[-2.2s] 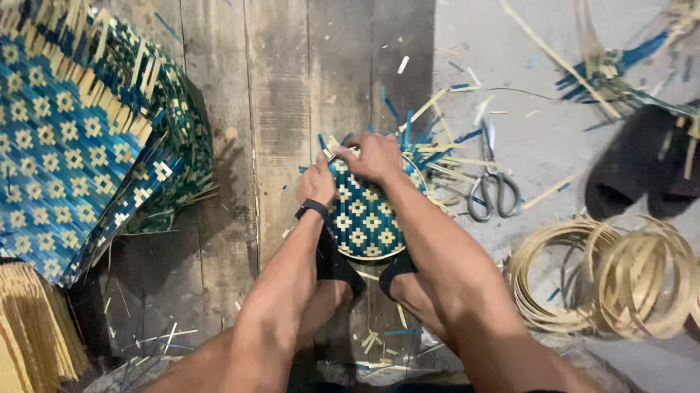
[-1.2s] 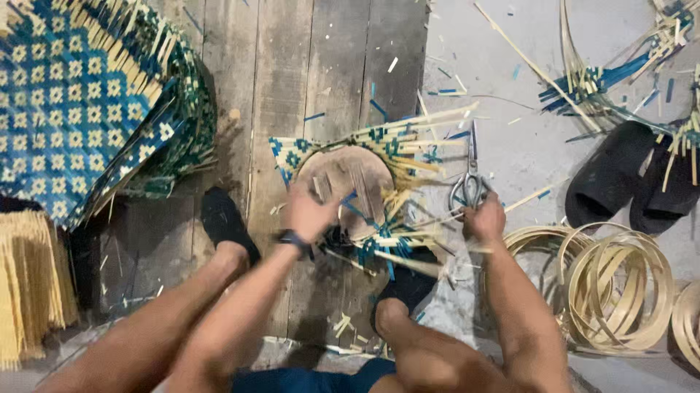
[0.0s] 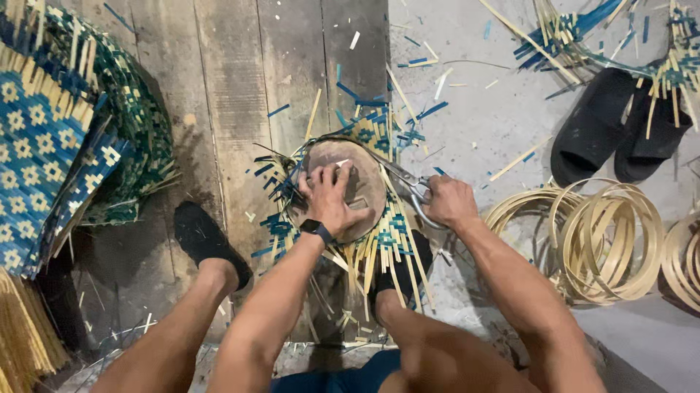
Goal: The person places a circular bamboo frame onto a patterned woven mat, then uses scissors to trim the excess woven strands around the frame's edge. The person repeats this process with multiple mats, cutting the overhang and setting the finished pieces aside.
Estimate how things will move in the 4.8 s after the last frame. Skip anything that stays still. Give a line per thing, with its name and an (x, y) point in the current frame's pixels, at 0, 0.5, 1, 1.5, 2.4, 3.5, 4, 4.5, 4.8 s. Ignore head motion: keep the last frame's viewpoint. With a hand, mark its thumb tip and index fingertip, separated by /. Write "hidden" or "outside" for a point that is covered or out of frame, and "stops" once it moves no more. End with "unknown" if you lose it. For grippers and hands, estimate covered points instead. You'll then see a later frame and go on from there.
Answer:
round wooden mold: (342, 189) (343, 193) (341, 191) (338, 200) (333, 199) (338, 203) (336, 203) (345, 188) (339, 199)
metal scissors: (409, 183) (407, 176) (393, 166) (386, 163) (397, 168) (390, 174) (397, 172) hidden hidden
left hand: (369, 214)/(349, 164) (364, 223)/(359, 171) (357, 179)/(301, 172) (371, 199)/(324, 166) (360, 231)/(354, 175) (347, 230)/(338, 174) (339, 227)/(346, 175) (373, 194)/(332, 171) (378, 207)/(344, 170)
right hand: (423, 195)/(432, 192) (414, 184)/(431, 170) (401, 185)/(423, 165) (412, 180)/(425, 167) (408, 174)/(419, 162) (407, 177)/(413, 163) (411, 178)/(414, 163) (432, 172)/(437, 163) (407, 178)/(412, 169)

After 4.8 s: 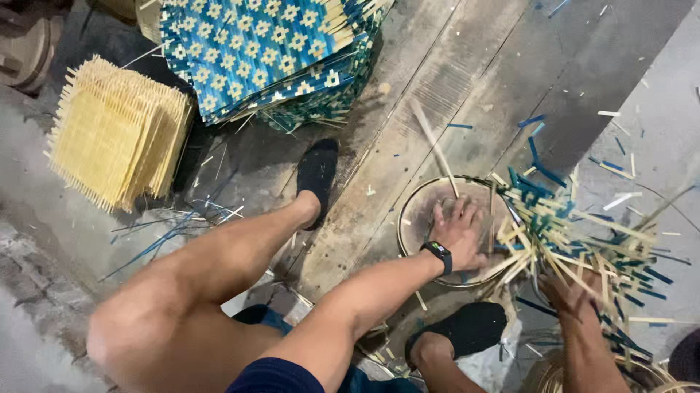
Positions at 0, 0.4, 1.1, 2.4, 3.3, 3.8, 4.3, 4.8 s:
round woven bamboo tray: (457, 231) (447, 229) (444, 233) (444, 234) (455, 250) (455, 250) (465, 255) (456, 248)
round wooden mold: (457, 231) (447, 229) (444, 233) (444, 234) (455, 250) (455, 250) (463, 256) (455, 248)
metal scissors: hidden hidden (504, 222) (668, 340) (558, 285) (578, 289) stops
bunch of woven offcuts: (574, 240) (574, 240) (574, 240) (669, 262) outside stops
left hand: (486, 263)/(477, 212) (462, 266)/(474, 219) (440, 267)/(472, 244) (461, 272)/(478, 259) (607, 238)/(617, 202) (580, 263)/(582, 232) (489, 210)/(481, 205) (450, 184)/(439, 181)
right hand: (514, 254)/(524, 250) (532, 264)/(551, 256) (532, 259)/(543, 246) (640, 335)/(672, 339) (548, 301)/(560, 302) (519, 280)/(526, 278) (491, 268)/(501, 263) (486, 275)/(492, 280)

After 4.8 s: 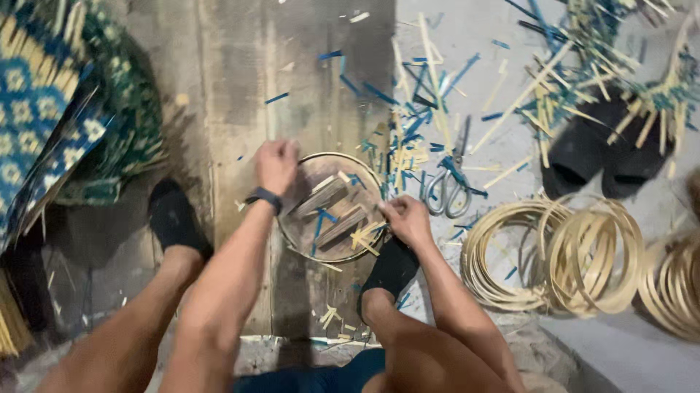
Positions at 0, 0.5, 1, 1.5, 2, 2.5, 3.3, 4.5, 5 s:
round woven bamboo tray: (331, 207) (330, 194) (329, 187) (352, 183) (324, 162) outside hidden hidden hidden
round wooden mold: (331, 209) (329, 194) (327, 187) (342, 210) (398, 212) (332, 189) (303, 179) hidden hidden
blue patterned woven mat: (33, 120) (33, 120) (33, 120) (33, 120) (33, 120) (33, 120) (135, 91) (328, 166) (331, 152)
bamboo ring: hidden hidden hidden hidden hidden hidden hidden (624, 254) (481, 217)
left hand: (301, 151)/(293, 153) (283, 185)/(280, 183) (318, 225)/(314, 223) (332, 220)/(318, 190) (280, 177)/(281, 176) (78, 123)/outside (224, 172)/(222, 163) (275, 188)/(263, 177) (417, 240)/(424, 209)
right hand: (380, 210)/(388, 210) (386, 204)/(390, 201) (380, 203)/(388, 201) (371, 189)/(361, 180) (458, 205)/(436, 171) (390, 182)/(372, 160) (403, 186)/(396, 174) (585, 259)/(620, 260) (543, 265)/(535, 224)

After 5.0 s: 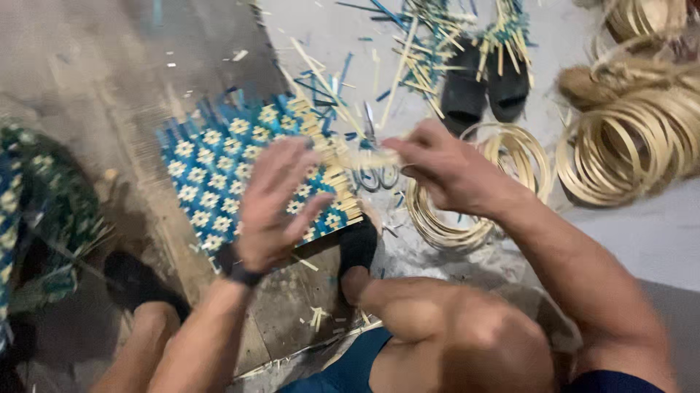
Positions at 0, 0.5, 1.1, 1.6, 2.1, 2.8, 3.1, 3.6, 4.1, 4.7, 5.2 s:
blue patterned woven mat: (252, 180) (252, 180) (252, 180) (252, 180) (252, 180) (252, 180) (252, 180) (252, 180) (254, 163) (245, 174) (253, 186)
bamboo ring: (355, 159) (301, 275) (250, 164) (243, 190) (237, 188) (247, 183) (251, 186) (255, 192) (260, 184) (251, 188) (253, 188)
left hand: (318, 199)/(305, 168) (193, 148)/(228, 204) (136, 171)/(159, 183) (144, 183)/(157, 200) (159, 199)/(160, 197) (194, 208)/(188, 198) (199, 212)/(190, 208) (201, 217)/(193, 213) (221, 143)/(220, 138) (221, 147)/(222, 141) (225, 140)/(227, 152)
right hand: (416, 176)/(392, 146) (240, 207)/(225, 202) (332, 102)/(317, 130) (309, 128)/(299, 155) (297, 160)/(298, 155) (297, 163)/(294, 153) (300, 165)/(298, 155) (298, 166)/(299, 158) (260, 249)/(235, 211) (248, 193)/(237, 171) (251, 132)/(250, 127)

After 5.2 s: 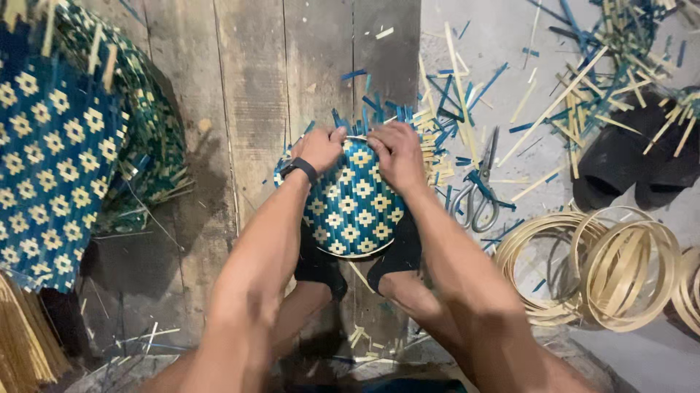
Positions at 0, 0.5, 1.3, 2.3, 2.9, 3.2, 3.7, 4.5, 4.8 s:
round wooden mold: hidden hidden hidden hidden (360, 222) (359, 208) (334, 187) (357, 203) (356, 203)
metal scissors: (480, 188) (480, 188) (480, 188) hidden (474, 187) (470, 175) (458, 223) (427, 202) (419, 193)
blue patterned woven mat: (352, 191) (352, 199) (353, 202) (354, 197) (370, 199) (365, 198) (344, 188) (364, 204) (357, 206)
left hand: (340, 131)/(335, 141) (344, 140)/(335, 151) (295, 164)/(298, 179) (314, 153)/(305, 163) (330, 275)/(343, 267) (342, 215)/(306, 206) (362, 204)/(313, 160) (384, 215)/(338, 171) (380, 221)/(343, 167)
right hand: (376, 141)/(377, 134) (391, 147)/(397, 154) (295, 160)/(327, 158) (352, 140)/(352, 134) (479, 207)/(488, 204) (458, 205)/(486, 198) (448, 245)/(460, 243) (433, 217)/(453, 210) (434, 210)/(454, 200)

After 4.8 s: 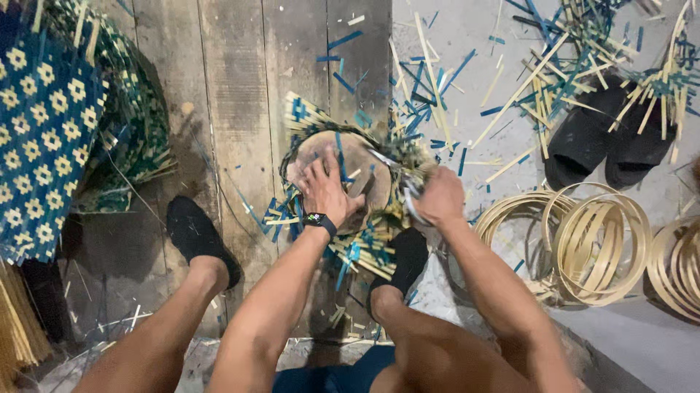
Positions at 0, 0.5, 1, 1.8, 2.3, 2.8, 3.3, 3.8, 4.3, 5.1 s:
round wooden mold: (338, 180) (341, 183) (342, 185) (334, 192) stops
metal scissors: (402, 177) (409, 180) (411, 164) (405, 165) (411, 173) (405, 171) (387, 164) (399, 174) (401, 170) hidden
blue patterned woven mat: (341, 188) (343, 190) (338, 194) (323, 189) (326, 188) (330, 184) (331, 184) (334, 191) stops
left hand: (361, 198)/(324, 145) (356, 210)/(342, 148) (342, 217)/(358, 159) (357, 210)/(330, 163) (363, 200)/(329, 165) (362, 215)/(339, 166) (351, 227)/(351, 178) (348, 216)/(338, 167) (336, 229)/(349, 176) (360, 188)/(317, 164)
right hand: (414, 189)/(434, 181) (409, 184)/(426, 171) (420, 180)/(429, 167) (414, 176)/(423, 164) (413, 174)/(422, 163) (407, 172)/(419, 158) (403, 172)/(412, 156) (411, 172)/(416, 159) (414, 172)/(417, 160) (428, 163)/(432, 162)

